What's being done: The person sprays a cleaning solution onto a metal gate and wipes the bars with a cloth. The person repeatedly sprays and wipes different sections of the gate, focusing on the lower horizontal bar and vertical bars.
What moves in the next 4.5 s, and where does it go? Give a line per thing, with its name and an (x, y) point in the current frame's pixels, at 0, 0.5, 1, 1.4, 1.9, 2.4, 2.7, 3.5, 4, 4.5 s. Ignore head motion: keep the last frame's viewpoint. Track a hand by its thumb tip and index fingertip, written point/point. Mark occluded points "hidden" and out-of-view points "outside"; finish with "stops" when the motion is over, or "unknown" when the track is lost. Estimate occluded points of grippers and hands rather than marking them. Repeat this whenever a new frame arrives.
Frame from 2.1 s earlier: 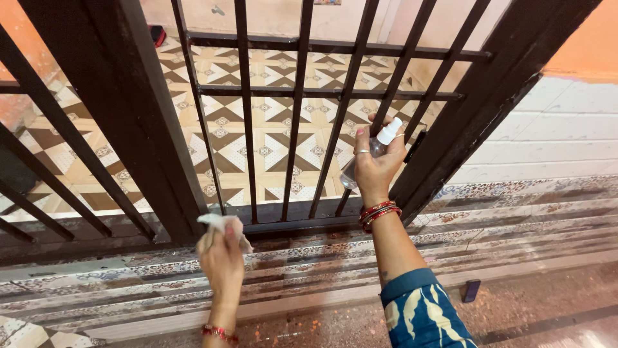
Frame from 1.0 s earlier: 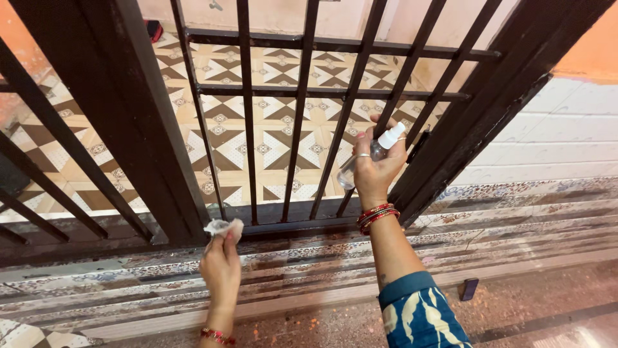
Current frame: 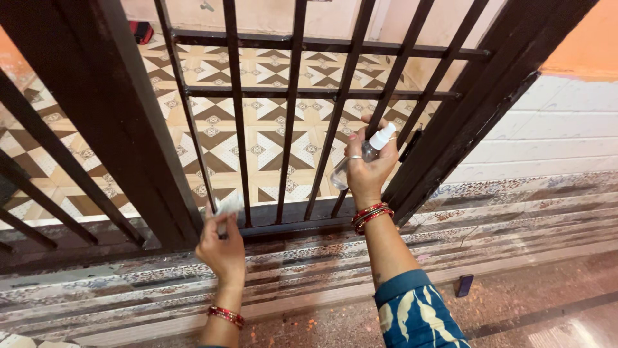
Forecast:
clear spray bottle with white nozzle: (364, 155) (364, 156) (364, 154) (358, 168) (295, 227) (264, 211) (222, 207) (213, 158) (213, 147) (215, 151)
small white cloth: (227, 205) (230, 178) (261, 173) (263, 217) (268, 215) (276, 240) (310, 139) (257, 175) (253, 198) (280, 175)
left hand: (227, 213)/(229, 214) (231, 192)/(223, 183) (253, 180)/(253, 182) (257, 223)/(252, 219) (271, 232)/(280, 227) (253, 229)/(272, 220) (238, 214)/(230, 202) (229, 160)/(175, 119) (228, 149)/(200, 126) (234, 154)/(209, 144)
right hand: (353, 132)/(364, 119) (352, 135)/(363, 122) (351, 133)/(364, 118) (347, 145)/(362, 127) (297, 212)/(287, 212) (278, 217)/(274, 209) (318, 160)/(319, 146) (270, 187)/(263, 171) (258, 206)/(239, 194) (301, 187)/(282, 170)

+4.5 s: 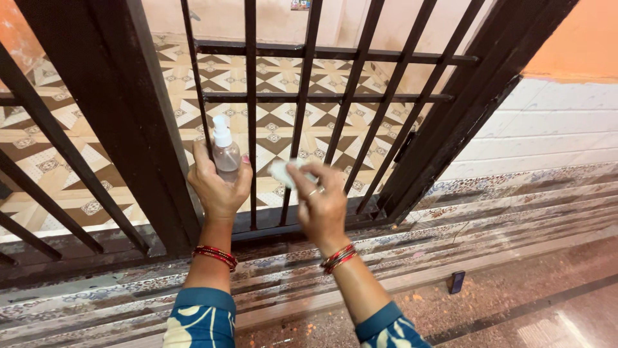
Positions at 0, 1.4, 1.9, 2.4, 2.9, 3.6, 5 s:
small white cloth: (287, 173) (316, 157) (303, 217) (361, 136) (328, 207) (391, 135) (396, 176)
left hand: (243, 154)/(218, 145) (239, 141)/(208, 140) (236, 140)/(204, 142) (240, 142)/(203, 142) stops
right hand: (306, 184)/(289, 168) (323, 170)/(318, 153) (314, 229)/(302, 214) (369, 156)/(367, 135) (338, 221)/(330, 203) (396, 149)/(395, 130) (397, 187)/(397, 170)

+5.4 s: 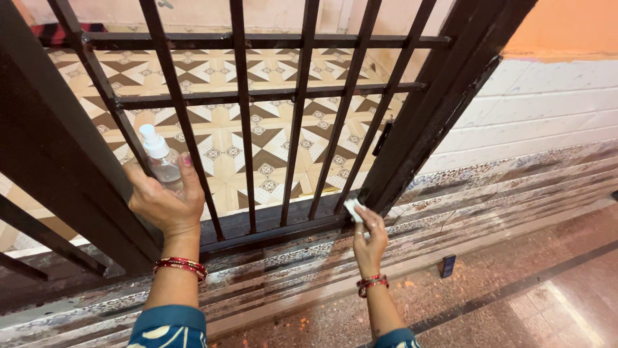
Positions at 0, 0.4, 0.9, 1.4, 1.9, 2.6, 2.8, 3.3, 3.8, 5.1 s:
small white cloth: (354, 209) (298, 232) (311, 228) (324, 225) (370, 214) (373, 182) (356, 211) (355, 178) (354, 166) (310, 213)
left hand: (186, 151)/(148, 158) (185, 152)/(145, 151) (186, 150)/(149, 152) (187, 151)/(146, 151) (185, 151)/(146, 155) (181, 154)/(138, 159) (181, 153)/(136, 160) (181, 153)/(131, 159) (183, 151)/(135, 154) (182, 154)/(140, 155)
right hand: (362, 222)/(360, 207) (305, 245)/(299, 224) (197, 270)/(198, 258) (327, 233)/(323, 218) (378, 214)/(384, 204) (369, 181)/(383, 169) (360, 207)/(369, 197) (355, 171)/(374, 148) (356, 172)/(359, 153) (310, 224)/(305, 210)

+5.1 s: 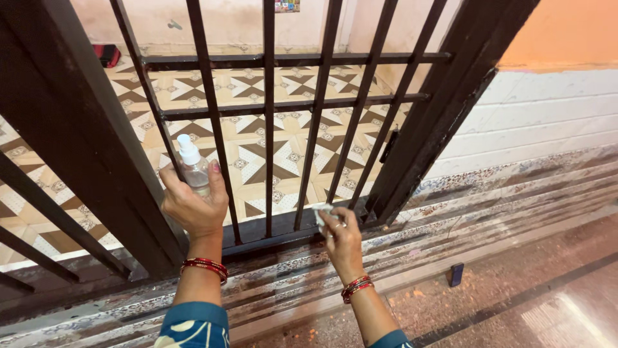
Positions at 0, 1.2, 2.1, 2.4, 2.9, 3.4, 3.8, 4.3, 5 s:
small white cloth: (323, 216) (293, 227) (260, 209) (261, 237) (219, 170) (230, 236) hidden hidden (363, 233)
right hand: (324, 226)/(319, 213) (300, 239)/(290, 226) (270, 219)/(259, 208) (277, 249)/(261, 239) (235, 191)/(215, 168) (248, 254)/(221, 236) (251, 269)/(236, 243) (244, 264)/(246, 241) (367, 234)/(366, 227)

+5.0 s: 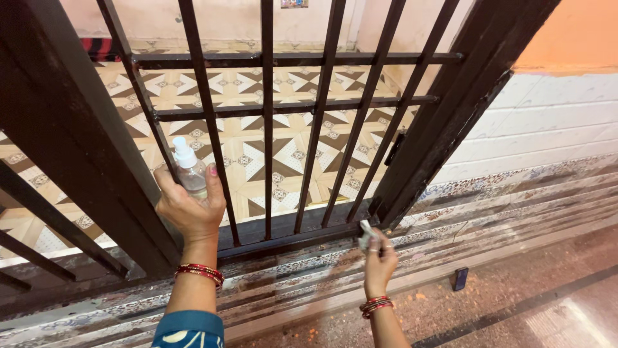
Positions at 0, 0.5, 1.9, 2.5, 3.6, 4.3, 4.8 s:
small white cloth: (367, 236) (407, 158) (362, 173) (337, 209) (324, 235) (305, 161) (289, 233)
right hand: (371, 237)/(370, 230) (413, 155)/(429, 131) (366, 177)/(373, 165) (337, 214)/(347, 198) (323, 235)/(329, 227) (297, 174)/(296, 155) (293, 248)/(286, 232)

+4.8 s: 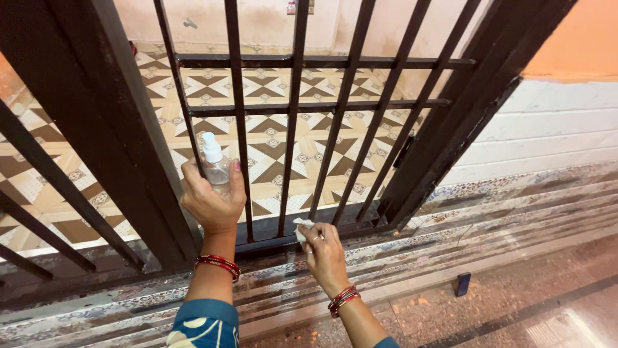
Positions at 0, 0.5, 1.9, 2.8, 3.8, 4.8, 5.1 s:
small white cloth: (303, 228) (282, 152) (250, 219) (237, 242) (276, 225) (282, 171) (277, 198)
left hand: (235, 159)/(204, 158) (234, 157)/(206, 158) (232, 168)/(207, 164) (237, 162)/(206, 161) (248, 167)/(207, 163) (231, 160)/(207, 161) (229, 163)/(205, 162)
right hand: (306, 243)/(300, 227) (282, 170)/(279, 148) (257, 229)/(240, 214) (237, 264)/(236, 240) (295, 235)/(285, 218) (295, 186)/(282, 171) (278, 212)/(270, 195)

